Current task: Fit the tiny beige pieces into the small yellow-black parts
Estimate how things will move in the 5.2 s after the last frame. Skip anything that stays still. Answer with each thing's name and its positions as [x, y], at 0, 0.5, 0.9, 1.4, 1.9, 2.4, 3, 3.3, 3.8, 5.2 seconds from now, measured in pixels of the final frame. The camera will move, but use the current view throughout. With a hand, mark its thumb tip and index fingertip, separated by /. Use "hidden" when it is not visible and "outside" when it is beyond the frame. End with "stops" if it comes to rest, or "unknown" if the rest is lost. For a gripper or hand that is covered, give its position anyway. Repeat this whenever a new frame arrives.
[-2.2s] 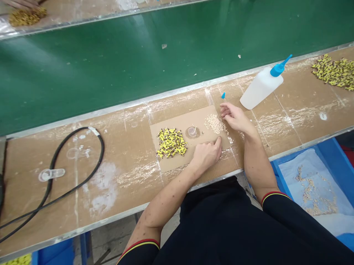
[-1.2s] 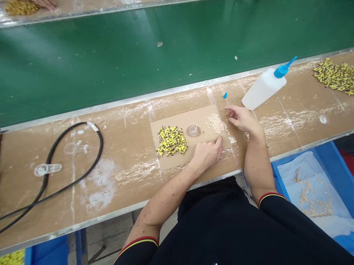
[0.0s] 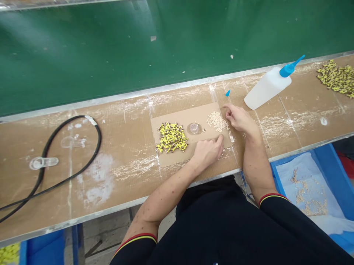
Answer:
right hand: [228, 118]/[220, 109] [231, 117]/[223, 107] [230, 117]/[222, 106] [231, 117]/[223, 106] [227, 122]/[226, 125] [225, 121]/[222, 121] [227, 123]/[226, 126] [224, 124]/[223, 127] [228, 131]/[226, 128] [224, 123]/[221, 123]

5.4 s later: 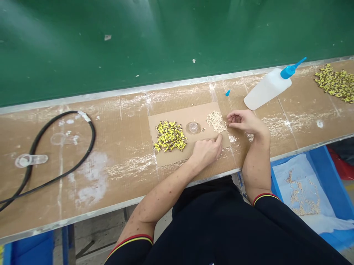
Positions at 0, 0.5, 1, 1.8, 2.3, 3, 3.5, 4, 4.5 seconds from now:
right hand: [227, 126]/[225, 120] [226, 125]/[222, 121] [220, 123]/[220, 118] [225, 124]/[222, 121] [227, 120]/[226, 115] [222, 119]/[220, 112] [230, 126]/[230, 127] [225, 124]/[226, 125] [229, 131]/[229, 131]

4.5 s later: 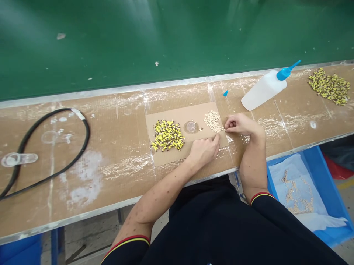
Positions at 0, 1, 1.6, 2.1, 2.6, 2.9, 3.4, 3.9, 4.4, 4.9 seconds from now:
right hand: [226, 131]/[227, 131] [238, 113]/[236, 115] [237, 126]/[238, 128] [224, 124]/[225, 125] [219, 127]/[221, 128] [217, 129]/[221, 129] [218, 123]/[220, 124] [221, 113]/[218, 107] [220, 109]/[213, 101] [220, 110]/[210, 103]

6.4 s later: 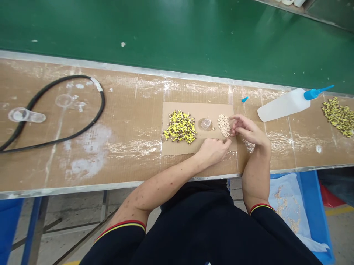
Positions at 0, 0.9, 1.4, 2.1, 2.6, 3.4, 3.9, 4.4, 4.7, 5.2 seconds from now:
left hand: [226, 148]/[226, 142] [223, 151]/[228, 142] [222, 151]/[226, 142] [224, 167]/[219, 164] [208, 180]/[202, 185] unknown
right hand: [232, 129]/[226, 120] [229, 142]/[234, 144] [226, 138]/[232, 139] [232, 122]/[238, 128] [244, 119]/[250, 126] [252, 110]/[252, 121] [242, 117]/[241, 125] [239, 113]/[238, 116] [238, 112]/[235, 114] [226, 103]/[223, 103]

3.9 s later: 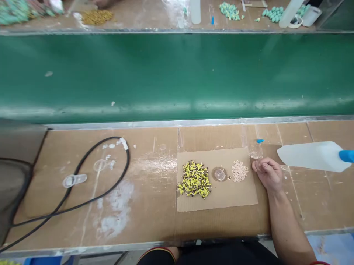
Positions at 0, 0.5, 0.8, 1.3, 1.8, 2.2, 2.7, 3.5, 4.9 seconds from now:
small yellow-black part: hidden hidden hidden hidden hidden [195, 174] [208, 186] [225, 195] [222, 200]
tiny beige piece: hidden hidden hidden hidden hidden [239, 158] [243, 156] [228, 193] [225, 200]
right hand: [262, 163]/[261, 171] [257, 156]/[256, 158] [256, 155]/[253, 155] [242, 143]/[238, 142] [242, 157]/[238, 155] [240, 159]/[237, 159] [244, 158]/[241, 157] [226, 198]/[233, 185] [221, 200]/[222, 201]

